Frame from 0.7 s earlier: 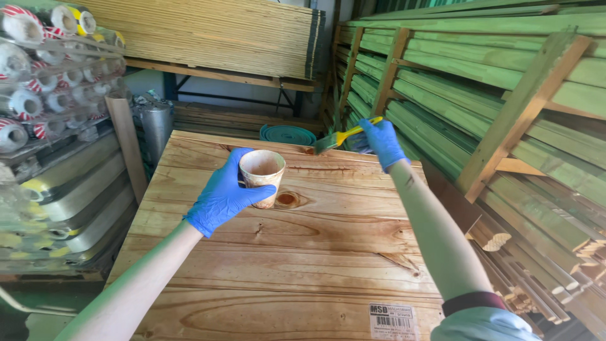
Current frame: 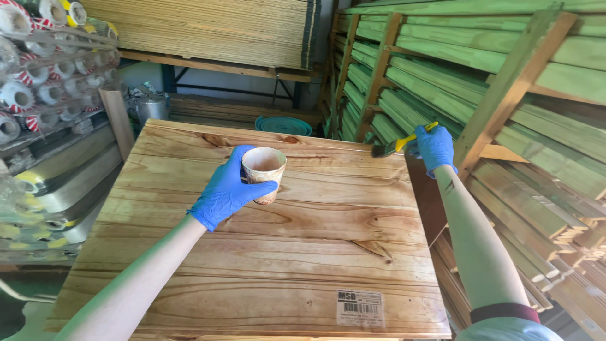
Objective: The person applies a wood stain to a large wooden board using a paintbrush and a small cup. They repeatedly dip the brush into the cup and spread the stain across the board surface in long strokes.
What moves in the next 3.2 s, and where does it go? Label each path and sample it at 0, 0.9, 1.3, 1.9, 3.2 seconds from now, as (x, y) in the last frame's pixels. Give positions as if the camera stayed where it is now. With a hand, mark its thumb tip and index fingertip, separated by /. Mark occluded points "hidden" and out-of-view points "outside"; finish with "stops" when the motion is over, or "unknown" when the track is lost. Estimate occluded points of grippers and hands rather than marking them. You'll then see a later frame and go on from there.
stained paper cup: (263, 173) (305, 181) (300, 200) (274, 257) outside
yellow-handled paintbrush: (402, 142) (413, 144) (405, 152) (431, 198) outside
left hand: (278, 186)/(258, 153) (318, 196)/(301, 163) (316, 212)/(296, 175) (291, 285)/(274, 223) outside
right hand: (410, 130)/(414, 137) (423, 130)/(420, 138) (421, 143)/(419, 147) (467, 218)/(456, 207) outside

